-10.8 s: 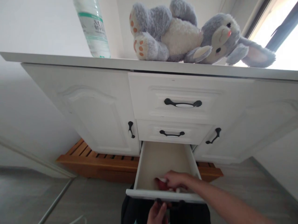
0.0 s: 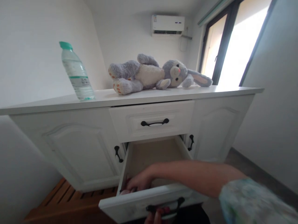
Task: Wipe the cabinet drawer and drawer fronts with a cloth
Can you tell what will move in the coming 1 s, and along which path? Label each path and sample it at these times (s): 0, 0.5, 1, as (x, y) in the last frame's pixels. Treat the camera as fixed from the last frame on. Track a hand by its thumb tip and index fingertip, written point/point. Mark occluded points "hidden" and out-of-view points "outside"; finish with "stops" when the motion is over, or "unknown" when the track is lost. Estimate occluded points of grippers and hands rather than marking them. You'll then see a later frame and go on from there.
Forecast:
red and white cloth: (127, 192) (176, 178) (119, 217)
right hand: (140, 197)/(137, 196) (162, 185)/(165, 181) (145, 218)/(143, 215)

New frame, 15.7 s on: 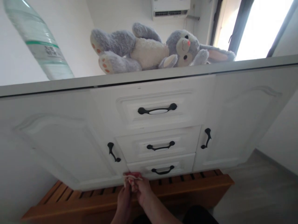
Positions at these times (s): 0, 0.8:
red and white cloth: (132, 178) (180, 164)
left hand: (129, 177)/(134, 183) (180, 166)/(182, 169)
right hand: (129, 179)/(129, 177) (183, 163)/(183, 164)

